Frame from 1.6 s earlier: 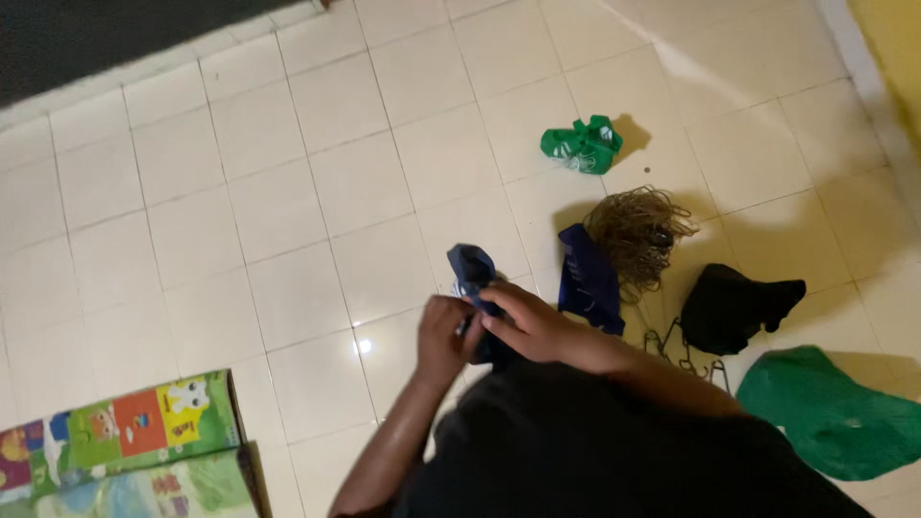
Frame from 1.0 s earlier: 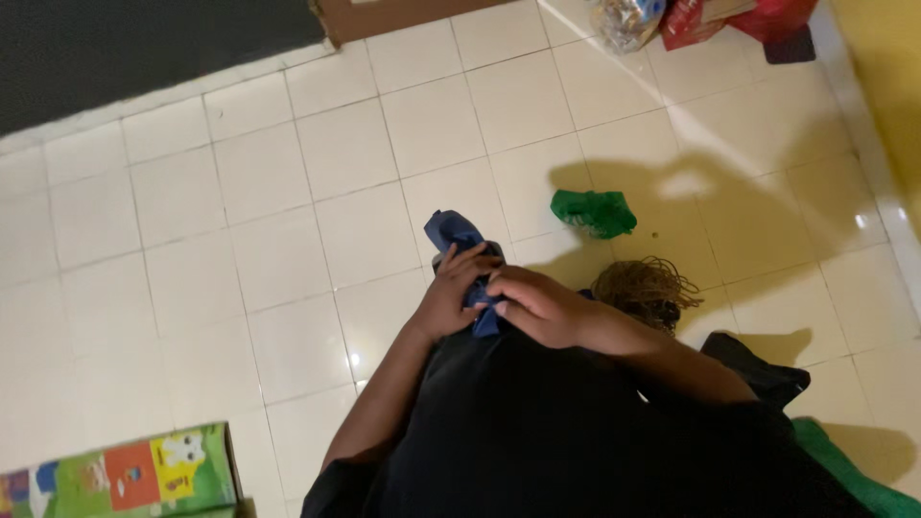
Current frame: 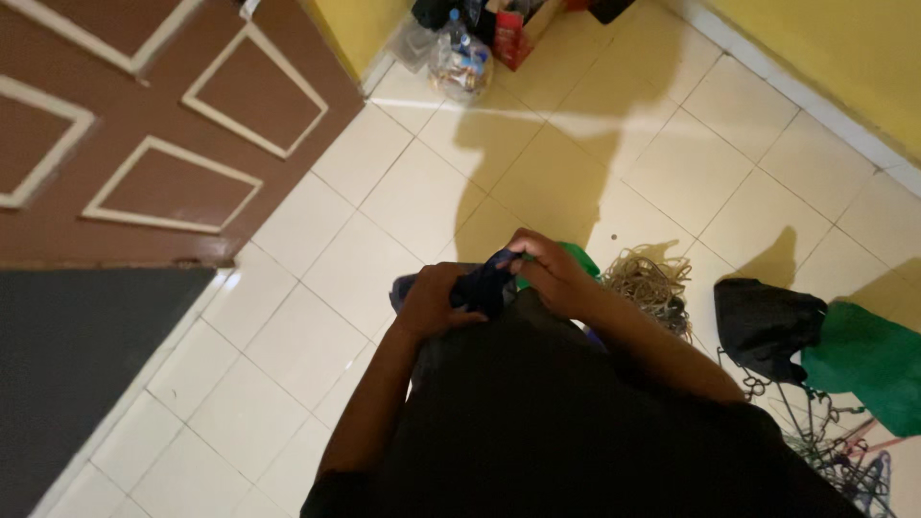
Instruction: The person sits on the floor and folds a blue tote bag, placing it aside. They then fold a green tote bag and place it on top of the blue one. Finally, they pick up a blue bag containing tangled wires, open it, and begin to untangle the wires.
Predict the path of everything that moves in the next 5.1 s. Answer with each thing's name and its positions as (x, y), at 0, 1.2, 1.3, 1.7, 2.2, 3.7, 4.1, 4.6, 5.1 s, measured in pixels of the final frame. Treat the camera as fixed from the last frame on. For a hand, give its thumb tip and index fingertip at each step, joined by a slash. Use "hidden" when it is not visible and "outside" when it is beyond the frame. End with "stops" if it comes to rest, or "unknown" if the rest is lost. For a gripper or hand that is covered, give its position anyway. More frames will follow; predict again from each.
navy tote bag with white illustration: (472, 289) (541, 44) (559, 36) (619, 8) (617, 72) (728, 117) (676, 120) (638, 113) (636, 121)
left hand: (483, 319)/(467, 280) (527, 51)/(528, 40) (539, 44)/(543, 26) (605, 25)/(609, 8) (619, 68)/(628, 58) (715, 113)/(723, 114) (683, 118)/(688, 108) (654, 95)/(663, 93) (636, 115)/(645, 113)
right hand: (515, 267)/(509, 265) (528, 71)/(543, 46) (550, 60)/(564, 38) (614, 23)/(609, 30) (619, 93)/(625, 97) (705, 133)/(709, 134) (669, 129)/(687, 135) (647, 133)/(654, 133) (645, 127)/(647, 128)

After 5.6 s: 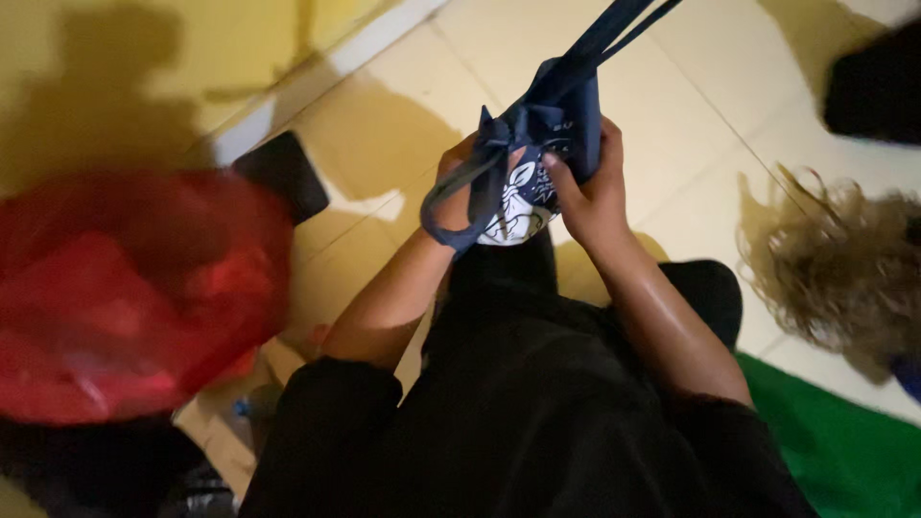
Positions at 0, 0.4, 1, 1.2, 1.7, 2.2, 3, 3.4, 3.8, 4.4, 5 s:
navy tote bag with white illustration: (530, 165) (364, 137) (249, 140) (234, 147) (238, 159) (255, 163) stops
small green tote bag: (827, 446) (827, 446) (827, 446) (827, 446) (827, 446) (827, 446) (827, 446) (827, 446) (827, 446) (816, 448) outside
left hand: (521, 151)/(518, 134) (359, 145)/(350, 131) (248, 163)/(254, 166) (243, 169)/(260, 181) (306, 187)/(283, 224) (367, 170)/(364, 160) (691, 296)/(701, 263) (790, 404)/(807, 378) (898, 478)/(866, 412) (864, 480)/(841, 435) outside
right hand: (551, 158)/(587, 113) (386, 127)/(431, 86) (281, 164)/(291, 140) (277, 200)/(264, 157) (305, 211)/(293, 163) (385, 176)/(376, 156) (690, 298)/(710, 275) (815, 414)/(873, 419) (875, 491)/outside (817, 452)/(810, 441) outside

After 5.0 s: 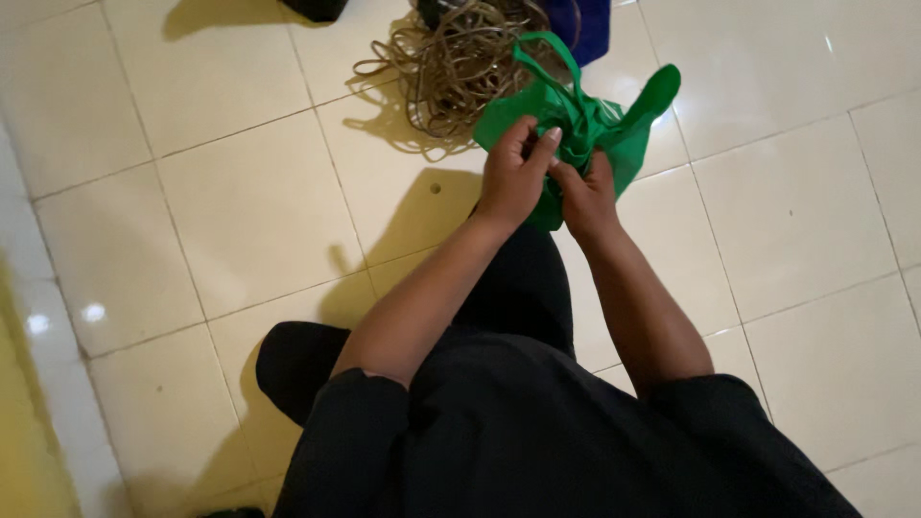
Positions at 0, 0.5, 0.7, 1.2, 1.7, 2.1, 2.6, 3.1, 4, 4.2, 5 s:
small green tote bag: (573, 137) (392, 232) (351, 291) (347, 296) (341, 297) (346, 295) (342, 299) (334, 296) (323, 315) (306, 319) (307, 309)
left hand: (555, 131)/(552, 141) (355, 223)/(363, 229) (330, 272)/(337, 276) (313, 325)/(311, 335) (313, 335)/(294, 342) (286, 323)/(264, 315) (301, 264)/(298, 280) (231, 281)/(243, 307) (290, 315)/(296, 304) (312, 296)/(310, 268) (303, 267)/(304, 245)
right hand: (554, 160)/(557, 141) (375, 242)/(371, 225) (353, 280)/(347, 262) (377, 281)/(382, 275) (381, 289)/(389, 273) (384, 302)/(389, 284) (387, 284)/(382, 274) (389, 286)/(394, 276) (392, 287)/(398, 270) (348, 298)/(352, 283) (353, 305)/(311, 255)

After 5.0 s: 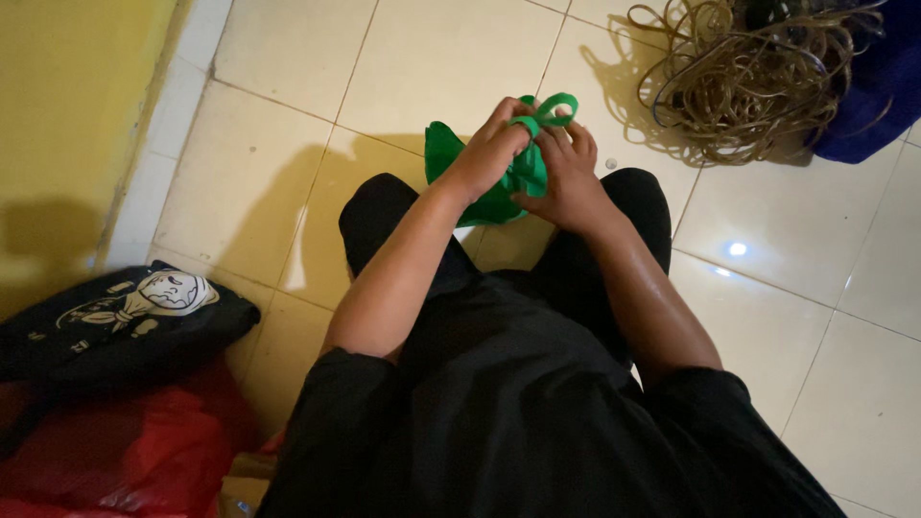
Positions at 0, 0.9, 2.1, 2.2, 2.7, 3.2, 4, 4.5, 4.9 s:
small green tote bag: (492, 173) (506, 180) (335, 104) (306, 119) (220, 212) (223, 232) (225, 235) (160, 263) (160, 263)
left hand: (522, 133)/(534, 116) (514, 196)/(498, 155) (259, 130)/(230, 114) (217, 148)/(198, 138) (129, 235)/(131, 233) (111, 254)/(114, 263) (198, 257)/(168, 278) (333, 186)/(310, 167) (505, 201)/(499, 167)
right hand: (517, 201)/(532, 129) (514, 164)/(524, 144) (280, 131)/(292, 59) (251, 152)/(256, 86) (211, 264)/(180, 214) (199, 279)/(161, 237) (207, 267)/(189, 227) (327, 199)/(307, 165) (508, 201)/(509, 170)

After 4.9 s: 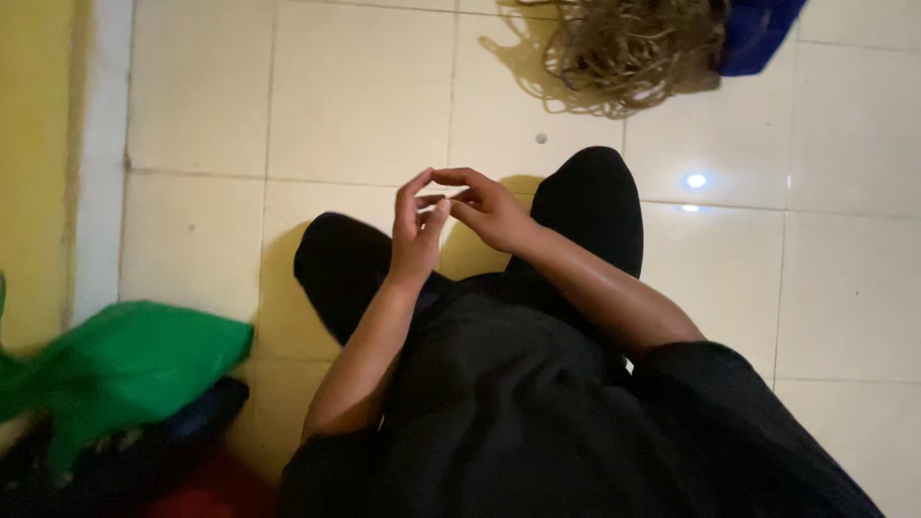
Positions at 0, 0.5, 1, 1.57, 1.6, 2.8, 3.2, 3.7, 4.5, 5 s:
royal blue tote bag with white lettering: (758, 35) (758, 35) (758, 35) (758, 35) (758, 35) (758, 35) (764, 3) (761, 52) (581, 132) (550, 151)
left hand: (445, 204)/(429, 174) (540, 170)/(533, 144) (610, 96)/(600, 78) (614, 3)/(607, 9) outside/(608, 5) outside (722, 25)/(718, 16) (741, 132)/(714, 90) (519, 161)/(518, 161) (480, 177)/(467, 173)
right hand: (447, 203)/(439, 174) (592, 165)/(592, 144) (639, 90)/(638, 74) (659, 115)/(682, 106) (662, 120)/(691, 109) (712, 105)/(702, 137) (780, 36)/(804, 37) (753, 151)/(767, 114) (662, 145)/(675, 111) (679, 122)/(681, 120)

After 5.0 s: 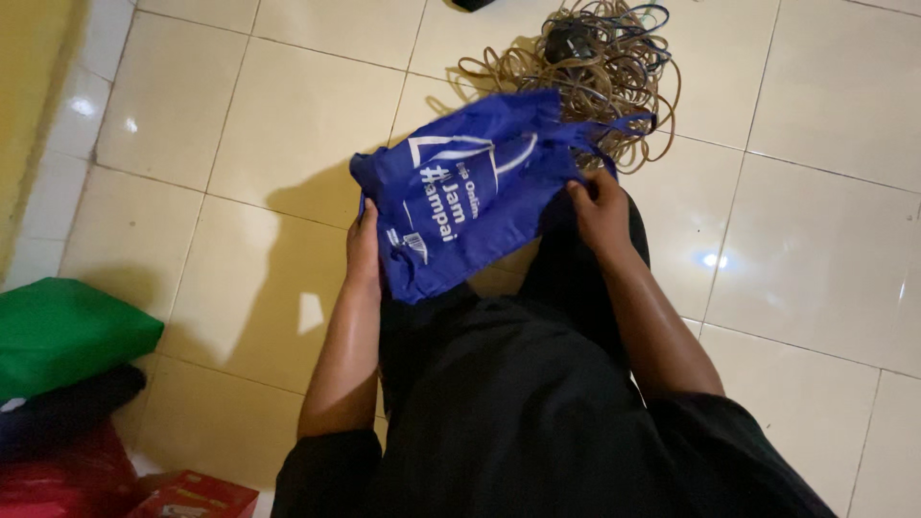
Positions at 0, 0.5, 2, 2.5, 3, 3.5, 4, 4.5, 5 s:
royal blue tote bag with white lettering: (463, 190) (551, 185) (495, 185) (503, 205) (483, 175) (510, 190) (497, 207) (493, 193) (478, 219)
left hand: (368, 200)/(372, 195) (434, 212)/(421, 195) (463, 225)/(447, 223) (472, 235)/(460, 233) (357, 183)/(357, 185) (399, 198)/(397, 177) (418, 205)/(408, 206) (418, 172)/(408, 176) (397, 156)/(389, 146)
right hand: (572, 185)/(578, 183) (560, 210)/(563, 203) (545, 176)/(584, 146) (506, 164)/(512, 157) (611, 109)/(582, 110) (629, 150)/(617, 139) (585, 171)/(570, 157) (518, 217)/(510, 203) (486, 300)/(474, 262)

